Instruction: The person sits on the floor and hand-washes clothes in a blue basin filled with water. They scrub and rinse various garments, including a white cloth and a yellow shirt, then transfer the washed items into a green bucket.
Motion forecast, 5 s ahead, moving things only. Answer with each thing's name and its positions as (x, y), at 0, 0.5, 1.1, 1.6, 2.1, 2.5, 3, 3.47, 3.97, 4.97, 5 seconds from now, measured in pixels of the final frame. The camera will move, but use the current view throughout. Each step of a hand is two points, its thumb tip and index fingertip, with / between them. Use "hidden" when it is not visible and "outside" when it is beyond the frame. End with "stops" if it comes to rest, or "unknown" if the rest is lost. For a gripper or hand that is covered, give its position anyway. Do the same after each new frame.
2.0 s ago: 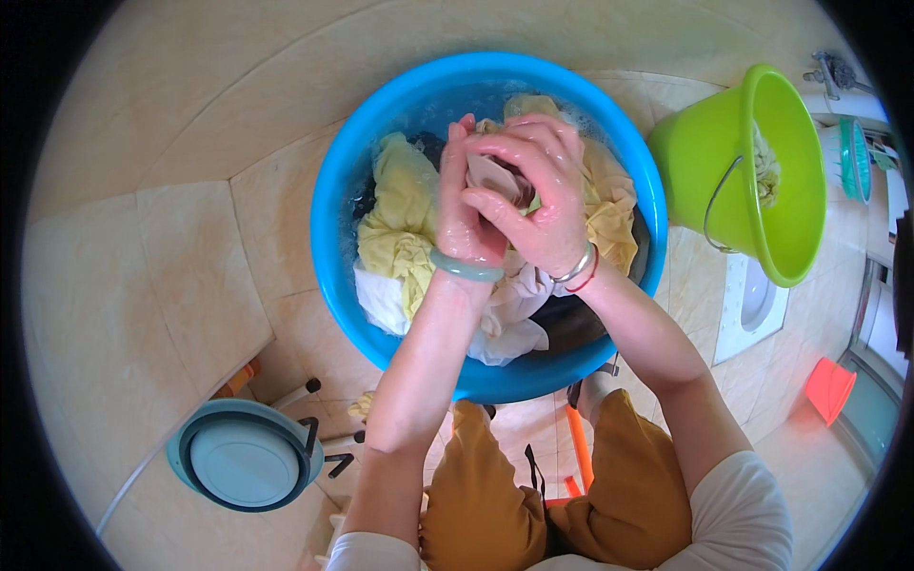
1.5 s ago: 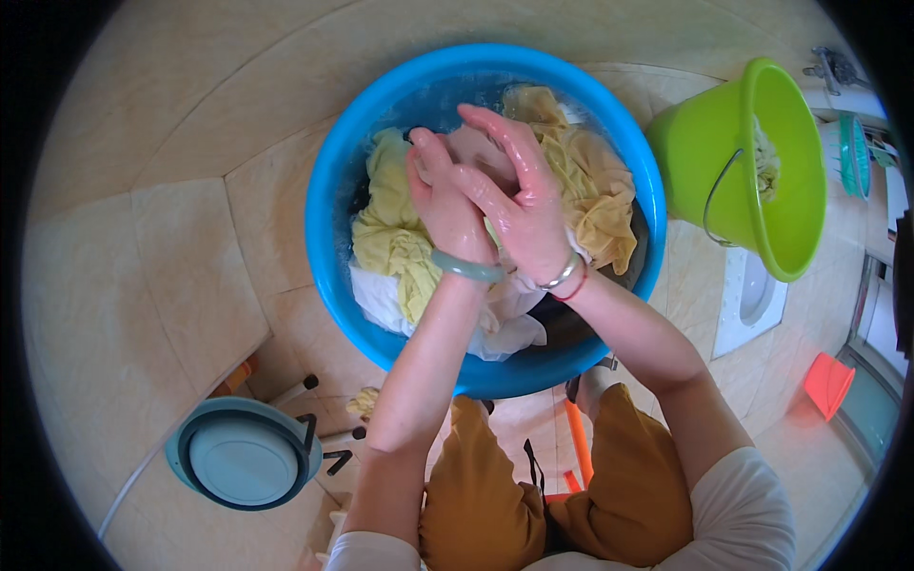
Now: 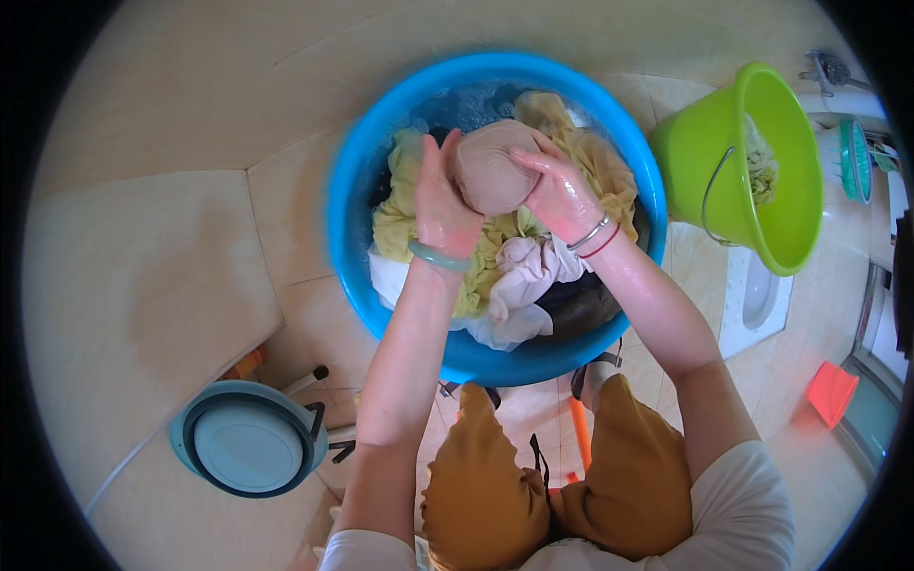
beige-pink cloth: (494, 167) (684, 158) (748, 197) hidden hidden hidden hidden hidden hidden hidden hidden
pinkish-white cloth: (531, 271) (531, 271) (531, 271) (519, 271) (527, 176) (463, 130) (467, 148) (453, 174) (445, 172) (451, 168) (453, 167)
left hand: (421, 141)/(469, 131) (662, 100)/(693, 114) (723, 157)/(709, 147) (509, 227)/(509, 212) (430, 128)/(502, 136) (461, 142)/(434, 118) (454, 139)/(461, 140) (450, 119)/(474, 118) (428, 140)/(446, 138) (447, 129)/(465, 119) (448, 124)/(468, 117)
right hand: (526, 146)/(507, 127) (741, 147)/(722, 125) (765, 198)/(764, 189) (553, 267)/(553, 241) (584, 125)/(579, 123) (493, 153)/(482, 126) (477, 158)/(468, 136) (418, 245)/(404, 228) (443, 169)/(449, 161) (422, 252)/(419, 245) (417, 250)/(419, 241)

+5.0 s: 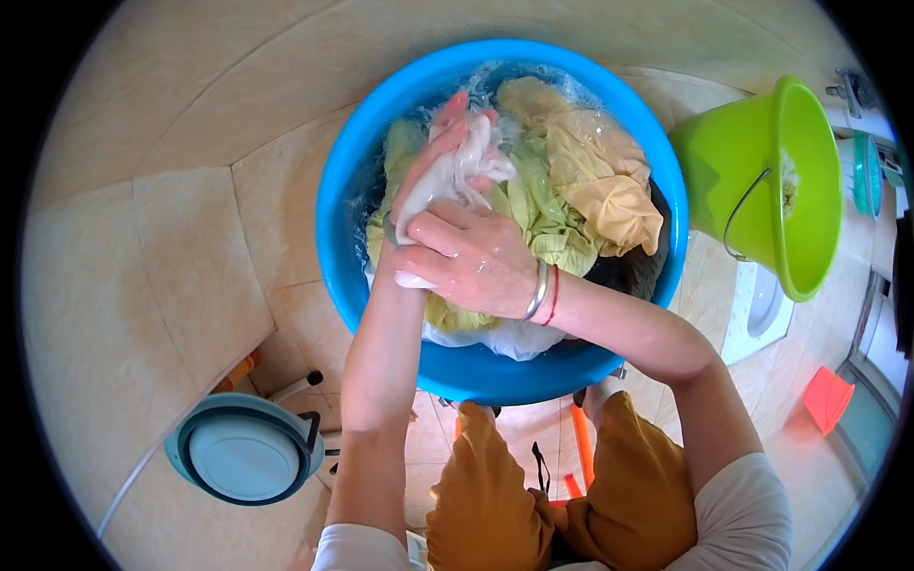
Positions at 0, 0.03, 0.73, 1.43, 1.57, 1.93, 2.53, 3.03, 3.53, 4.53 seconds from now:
pinkish-white cloth: (454, 174) (456, 173) (465, 150) (461, 164) (452, 178) (428, 150) (444, 143) (458, 166) (459, 153) (459, 134)
left hand: (449, 126)/(469, 114) (451, 121)/(473, 112) (410, 131)/(426, 139) (445, 129)/(460, 109) (446, 132)/(461, 113) (412, 135)/(438, 127) (424, 137)/(416, 118) (440, 123)/(461, 115) (428, 121)/(457, 130) (421, 123)/(436, 114)
right hand: (420, 273)/(417, 266) (415, 271)/(417, 262) (484, 112)/(494, 117) (434, 239)/(422, 233) (407, 276)/(404, 269) (404, 184)/(429, 191) (472, 151)/(486, 123) (447, 227)/(439, 214) (406, 208)/(426, 208) (476, 150)/(480, 119)

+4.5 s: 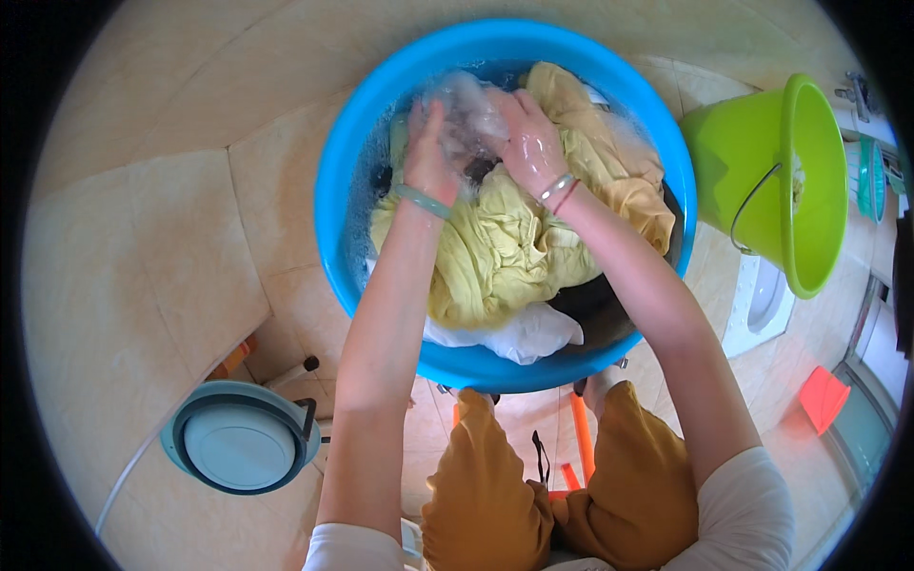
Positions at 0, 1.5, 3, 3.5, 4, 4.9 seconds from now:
pinkish-white cloth: (466, 114) (526, 170) (513, 158) (543, 191) (735, 206) hidden
left hand: (425, 102)/(440, 94) (470, 124)/(478, 83) (456, 128)/(495, 122) (432, 146)/(486, 142) (751, 161)/(733, 146) (779, 178)/(766, 152)
right hand: (482, 131)/(486, 99) (488, 180)/(503, 127) (545, 127)/(524, 116) (607, 145)/(575, 136) (792, 197)/(768, 171) (801, 225)/(806, 207)

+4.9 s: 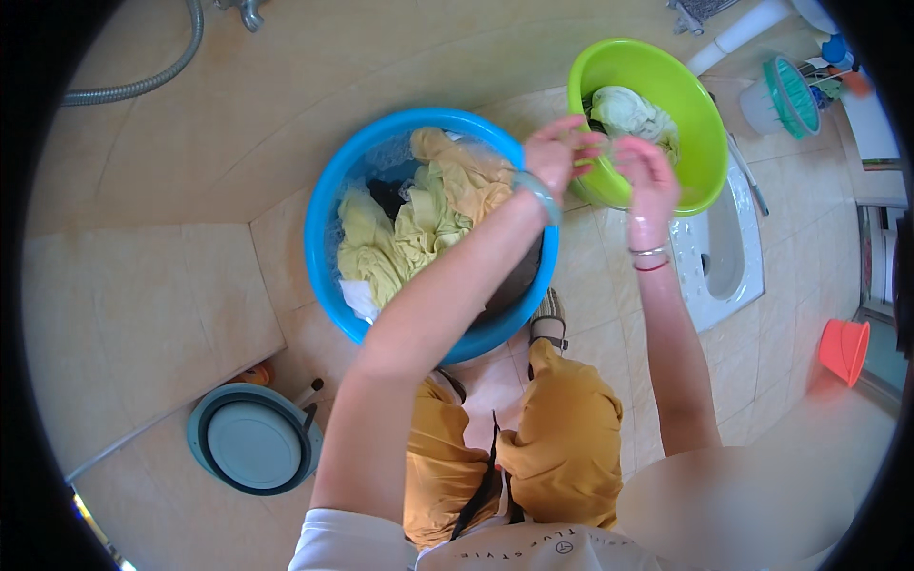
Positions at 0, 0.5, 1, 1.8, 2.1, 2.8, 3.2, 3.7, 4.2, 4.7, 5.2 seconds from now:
yellow-green garment: (403, 236) (403, 236) (411, 240) (388, 261) (389, 262) (308, 296) (228, 324) (375, 263) (385, 257) (348, 274) (342, 246)
peach garment: (467, 171) (470, 178) (469, 222) (450, 224) (460, 213) stops
left hand: (579, 132)/(577, 121) (411, 193)/(414, 183) (445, 258)/(440, 230) (409, 293)/(416, 266) (386, 266)/(394, 244) (331, 259)/(355, 232) (279, 229)/(295, 198) (344, 258)/(356, 244) (361, 264)/(360, 245) (384, 213)/(388, 197) (492, 215)/(468, 154)
right hand: (626, 155)/(623, 140) (488, 196)/(498, 179) (506, 196)/(507, 195) (502, 214)/(495, 185) (476, 268)/(472, 248) (407, 275)/(427, 267) (417, 285)/(448, 270) (487, 238)/(503, 246) (459, 237)/(475, 205) (435, 246)/(435, 240) (470, 182)/(451, 179)

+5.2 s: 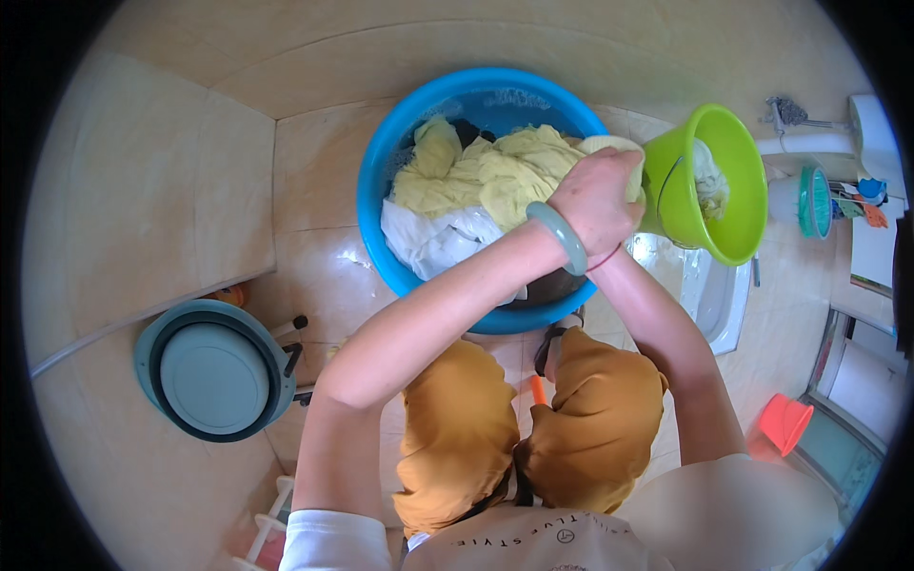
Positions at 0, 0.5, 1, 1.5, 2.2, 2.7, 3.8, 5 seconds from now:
yellow-green garment: (514, 171) (531, 163) (508, 125) (537, 167) (586, 142) (543, 165) (584, 209) (584, 149)
left hand: (643, 207)/(634, 147) (569, 198)/(547, 172) (577, 168)/(562, 121) (649, 225)/(662, 172) (540, 135)/(549, 116) (490, 123)/(491, 108) (595, 130)/(606, 61) (531, 155)/(520, 133)
right hand: (587, 166)/(564, 155) (577, 138)/(554, 130) (548, 168)/(531, 160) (617, 146)/(593, 122) (616, 117)/(609, 113) (574, 193)/(583, 184) (654, 181)/(621, 140) (643, 139)/(610, 104)

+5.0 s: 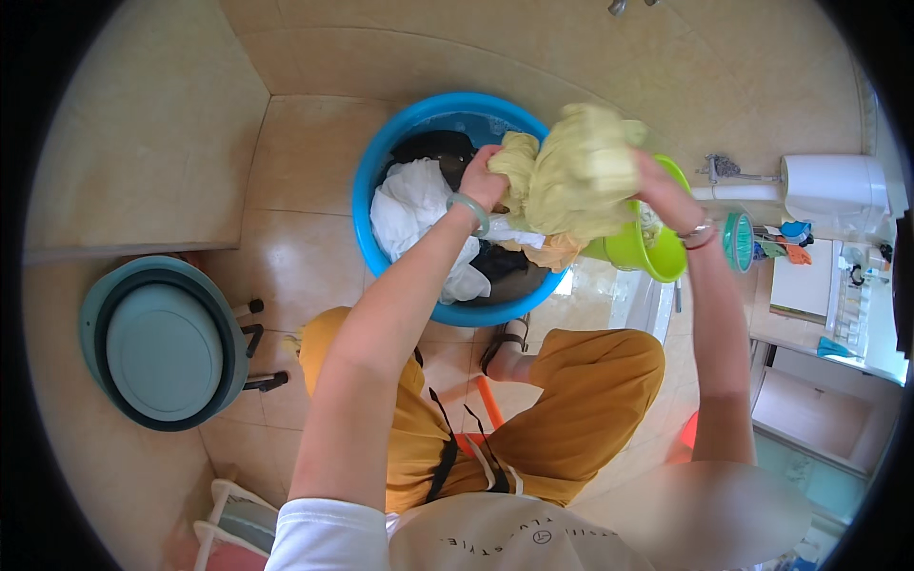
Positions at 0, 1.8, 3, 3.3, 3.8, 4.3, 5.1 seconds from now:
yellow-green garment: (574, 171) (516, 153) (507, 190) (500, 197) (504, 191) (537, 193) (499, 207)
left hand: (522, 172)/(514, 153) (502, 126)/(508, 128) (465, 176)/(460, 181) (480, 161)/(490, 183) (481, 152)/(497, 162) (492, 187)/(472, 170) (490, 191)/(485, 165)
right hand: (632, 167)/(608, 142) (560, 208)/(572, 202) (590, 175)/(576, 178) (531, 180)/(530, 179) (519, 205)/(526, 168) (601, 180)/(594, 162) (508, 186)/(518, 174)

